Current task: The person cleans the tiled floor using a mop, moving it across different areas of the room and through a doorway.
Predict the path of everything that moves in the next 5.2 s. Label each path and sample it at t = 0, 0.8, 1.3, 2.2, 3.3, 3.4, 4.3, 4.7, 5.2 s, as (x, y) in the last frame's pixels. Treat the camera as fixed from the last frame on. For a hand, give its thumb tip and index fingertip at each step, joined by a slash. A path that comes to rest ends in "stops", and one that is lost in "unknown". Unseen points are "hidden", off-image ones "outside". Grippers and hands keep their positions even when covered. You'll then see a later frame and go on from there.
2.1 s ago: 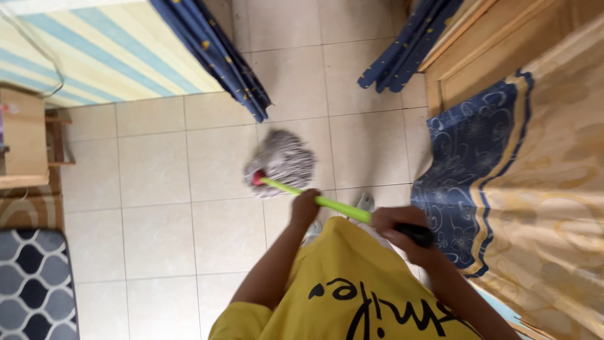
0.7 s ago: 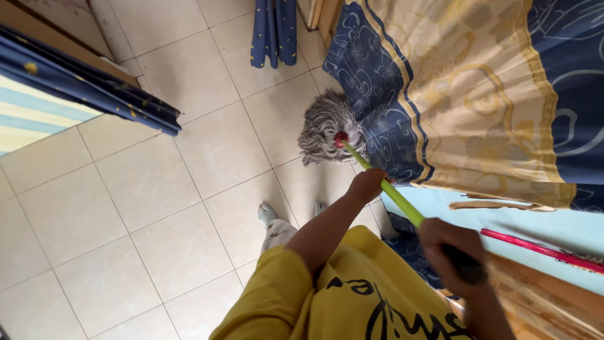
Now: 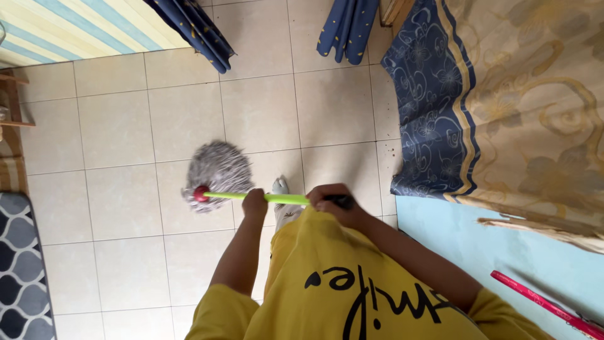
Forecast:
string mop with green handle: (204, 194) (389, 172) (309, 171) (165, 212) (84, 203) (80, 202) (182, 180) (61, 204) outside
left hand: (268, 193)/(266, 194) (437, 210)/(423, 211) (391, 200)/(382, 202) (256, 197)/(263, 197) (192, 183)/(189, 179) (189, 179)/(185, 177) (281, 165)/(275, 163) (176, 171)/(172, 169) (44, 197)/(35, 192)
right hand: (323, 206)/(326, 208) (475, 271)/(473, 271) (498, 269)/(493, 273) (294, 240)/(286, 238) (162, 213)/(169, 214) (163, 208)/(168, 210) (220, 215)/(232, 227) (84, 218)/(93, 219) outside

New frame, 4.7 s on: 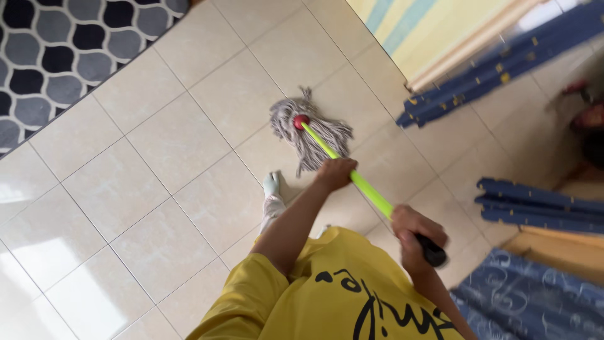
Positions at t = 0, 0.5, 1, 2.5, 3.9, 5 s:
string mop with green handle: (303, 124) (184, 7) (164, 0) outside (147, 34) (281, 255)
left hand: (353, 173)/(351, 168) (254, 67)/(254, 58) (258, 51)/(255, 43) (200, 57)/(198, 52) (199, 121)/(203, 119) (265, 291)/(265, 281)
right hand: (403, 229)/(402, 233) (245, 57)/(252, 64) (255, 27)/(254, 28) (159, 27)/(168, 34) (143, 119)/(153, 129) (150, 310)/(154, 317)

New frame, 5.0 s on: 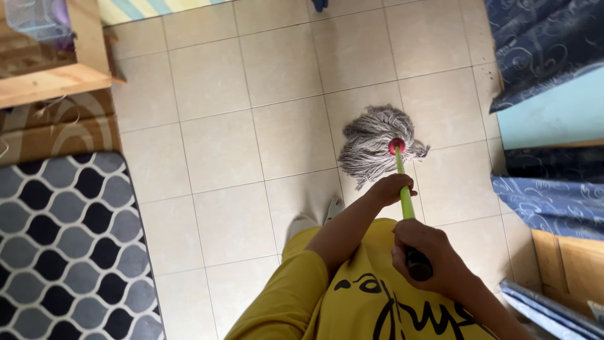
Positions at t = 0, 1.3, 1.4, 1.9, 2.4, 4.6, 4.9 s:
string mop with green handle: (397, 148) (191, 231) (219, 222) (343, 185) (336, 197) (554, 91) (602, 152)
left hand: (416, 194)/(406, 191) (275, 220)/(279, 216) (311, 220)/(311, 219) (388, 219)/(377, 221) (385, 224)/(379, 226) (526, 173)/(518, 173) (553, 229)/(548, 228)
right hand: (398, 252)/(406, 249) (316, 275)/(316, 277) (354, 288)/(350, 291) (383, 329)/(389, 324) (501, 321)/(510, 326) outside outside

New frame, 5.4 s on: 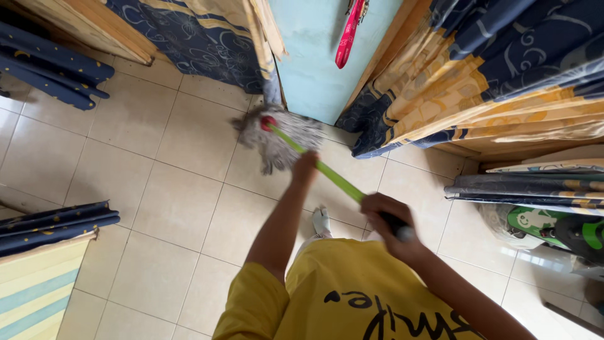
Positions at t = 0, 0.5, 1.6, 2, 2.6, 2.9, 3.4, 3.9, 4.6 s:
string mop with green handle: (270, 126) (304, 134) (373, 295) outside (335, 297) (326, 318) outside outside outside
left hand: (318, 156)/(318, 157) (362, 159)/(361, 156) (405, 225)/(403, 226) (354, 315)/(352, 314) (374, 237)/(374, 238) (371, 252)/(369, 250) outside (350, 291)/(347, 284) (331, 313)/(327, 310)
right hand: (369, 214)/(365, 215) (456, 212)/(448, 207) (544, 234)/(542, 233) outside/(436, 339) outside outside outside outside outside

